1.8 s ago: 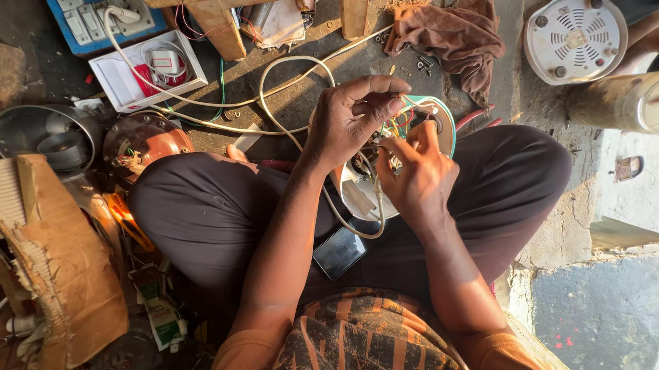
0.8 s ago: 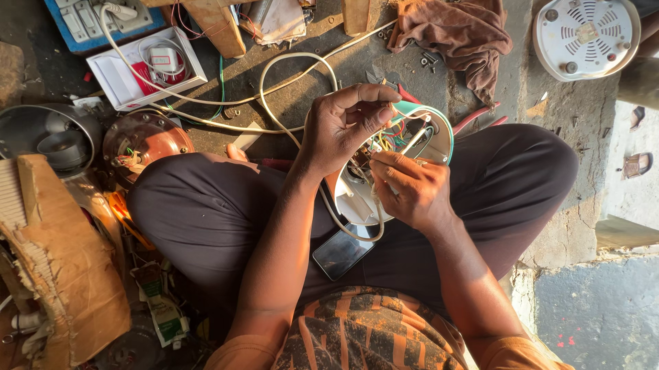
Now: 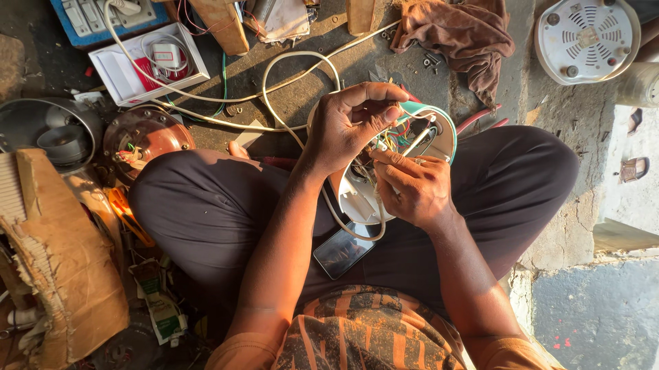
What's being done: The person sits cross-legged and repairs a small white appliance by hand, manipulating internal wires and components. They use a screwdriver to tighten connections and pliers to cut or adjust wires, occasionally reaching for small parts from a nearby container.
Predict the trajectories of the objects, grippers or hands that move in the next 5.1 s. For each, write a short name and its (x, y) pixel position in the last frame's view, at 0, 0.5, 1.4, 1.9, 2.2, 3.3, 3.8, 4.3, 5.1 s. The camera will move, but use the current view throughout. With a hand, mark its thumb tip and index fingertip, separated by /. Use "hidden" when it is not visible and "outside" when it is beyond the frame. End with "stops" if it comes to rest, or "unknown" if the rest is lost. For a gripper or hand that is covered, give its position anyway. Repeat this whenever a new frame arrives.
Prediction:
white and teal mixer grinder base: (392, 157) (391, 156) (384, 152) (377, 146) (377, 147) (376, 155) (375, 158) (384, 162) (386, 162)
left hand: (397, 112)/(403, 98) (398, 113)/(405, 100) (412, 92)/(418, 75) (412, 81)/(414, 61) (411, 84)/(413, 64) (382, 83)/(387, 62) (382, 87)/(386, 64) (386, 90)/(391, 70) (387, 92)/(391, 71)
right hand: (379, 171)/(378, 169) (380, 180)/(388, 182) (396, 167)/(410, 180) (398, 161)/(405, 171) (419, 164)/(426, 160) (384, 151)/(394, 145) (393, 172)/(397, 177) (398, 174)/(402, 158) (391, 182)/(396, 173)

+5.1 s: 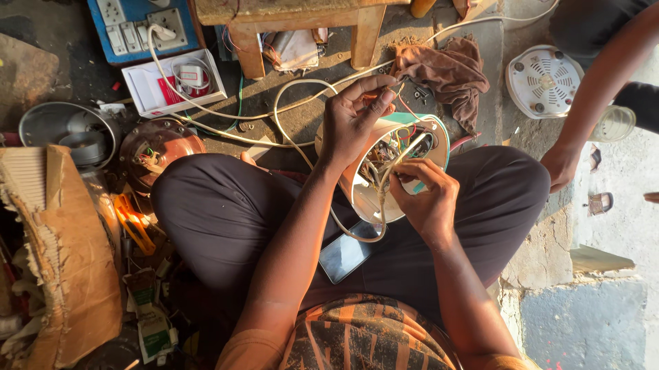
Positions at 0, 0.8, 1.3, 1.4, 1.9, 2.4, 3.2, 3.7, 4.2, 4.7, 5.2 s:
left hand: (389, 97)/(392, 82) (396, 108)/(401, 95) (396, 109)/(401, 96) (395, 108)/(402, 95) (396, 109)/(402, 96) (399, 110)/(403, 98) (398, 113)/(405, 101) stops
right hand: (393, 176)/(398, 167) (379, 148)/(387, 147) (375, 147)/(380, 147) (376, 148)/(381, 145) (370, 152)/(393, 147) (370, 149)/(405, 133) (366, 149)/(408, 129) (369, 149)/(400, 134) (372, 153)/(403, 139) (370, 157)/(376, 153) (368, 157)/(371, 154)

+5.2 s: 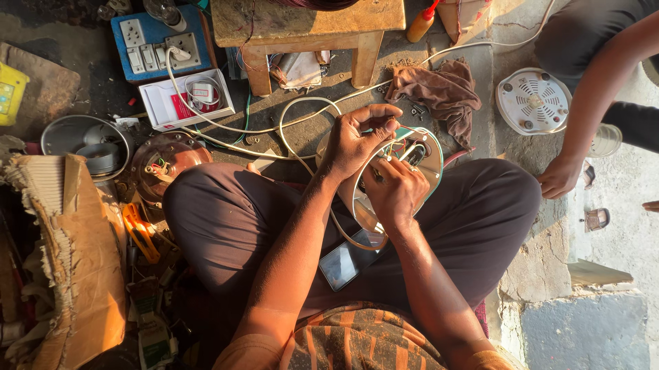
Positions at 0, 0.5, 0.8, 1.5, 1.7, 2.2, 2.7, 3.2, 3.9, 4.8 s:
white and teal mixer grinder base: (386, 171) (384, 171) (384, 171) (378, 169) (375, 170) (374, 169) (368, 166) (366, 163) (367, 164) (370, 168)
left hand: (394, 125)/(399, 116) (392, 123)/(399, 113) (393, 124)/(398, 114) (391, 122)/(395, 111) (393, 123)/(397, 113) (392, 122)/(396, 110) (389, 119)/(391, 106) stops
right hand: (367, 165)/(369, 162) (367, 170)/(374, 166) (376, 174)/(373, 166) (386, 176)/(373, 158) (382, 173)/(376, 157) (382, 173)/(375, 157) (375, 171)/(367, 149) (380, 170)/(370, 150) (378, 172)/(370, 152) (362, 164)/(372, 169)

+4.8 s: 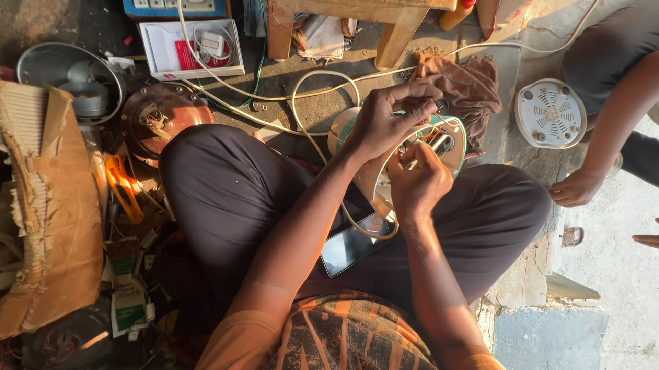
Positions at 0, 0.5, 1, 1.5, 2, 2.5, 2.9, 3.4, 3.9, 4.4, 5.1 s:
white and teal mixer grinder base: (405, 159) (405, 158) (408, 161) (418, 167) (427, 171) (413, 160) (384, 148) (363, 144) (366, 144) (394, 126) (397, 125)
yellow screwdriver: hidden hidden hidden hidden hidden hidden (446, 176) (454, 163) (461, 148) (429, 181) (421, 159)
left hand: (434, 107)/(439, 94) (433, 108)/(439, 95) (427, 106)/(433, 93) (452, 132)/(456, 112) (458, 149)/(467, 113) (373, 132)/(384, 116) (334, 144)/(347, 121) (316, 173)/(323, 138) (343, 166)/(368, 125) (388, 135)/(393, 112) (399, 129)/(395, 102)
right hand: (396, 152)/(406, 160) (395, 155)/(403, 164) (463, 151)/(483, 163) (458, 136)/(457, 129) (459, 142)/(459, 134) (469, 92)/(468, 88) (445, 109)/(439, 105) (416, 171)/(410, 158) (457, 153)/(459, 142) (415, 181)/(422, 172) (404, 157)/(410, 154)

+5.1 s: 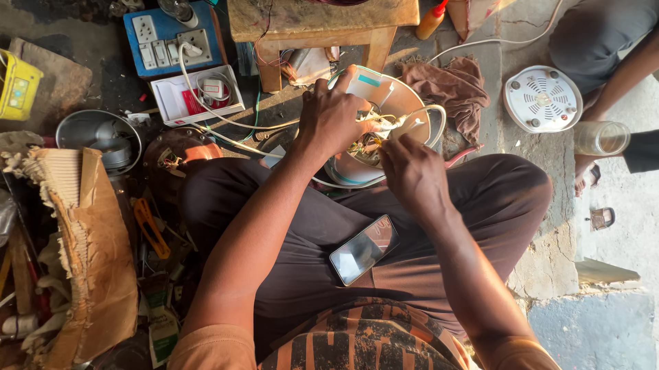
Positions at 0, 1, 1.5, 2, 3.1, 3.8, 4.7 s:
yellow screwdriver: (386, 148) (375, 150) (379, 152) (380, 151) (389, 158) (380, 166) (403, 135)
left hand: (376, 131)/(369, 108) (375, 132)/(362, 109) (376, 138)/(369, 114) (378, 134)/(368, 112) (381, 140)/(369, 117) (381, 141)/(369, 120) (379, 144)/(368, 123)
right hand: (380, 152)/(386, 149) (387, 163)/(383, 156) (391, 164)/(386, 157) (394, 167)/(386, 158) (403, 173)/(390, 162) (386, 180)/(387, 170) (391, 147)/(384, 139)

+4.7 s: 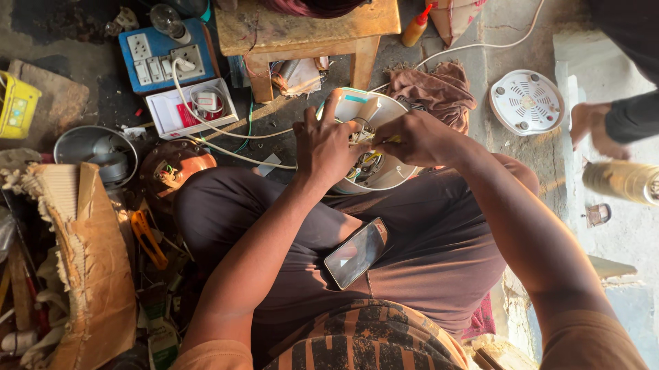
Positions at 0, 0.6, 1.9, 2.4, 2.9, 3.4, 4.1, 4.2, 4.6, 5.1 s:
yellow screwdriver: (388, 141) (380, 166) (368, 169) (373, 162) (382, 162) (369, 167) (369, 156) (372, 154) (383, 163) (374, 174)
left hand: (368, 150)/(356, 130) (368, 147)/(357, 125) (364, 145)/(353, 126) (361, 149)/(358, 126) (361, 144)/(356, 122) (365, 146)/(356, 125) (349, 145)/(354, 127) (358, 150)/(355, 129) (366, 144)/(356, 125) (368, 144)/(354, 125)
right hand: (379, 152)/(372, 145) (392, 183)/(381, 168) (373, 190)/(376, 179) (379, 175)/(369, 168) (392, 177)/(378, 164) (380, 187)/(379, 179) (383, 170)/(367, 163) (387, 163)/(366, 153) (401, 177)/(388, 167) (385, 195)/(371, 177)

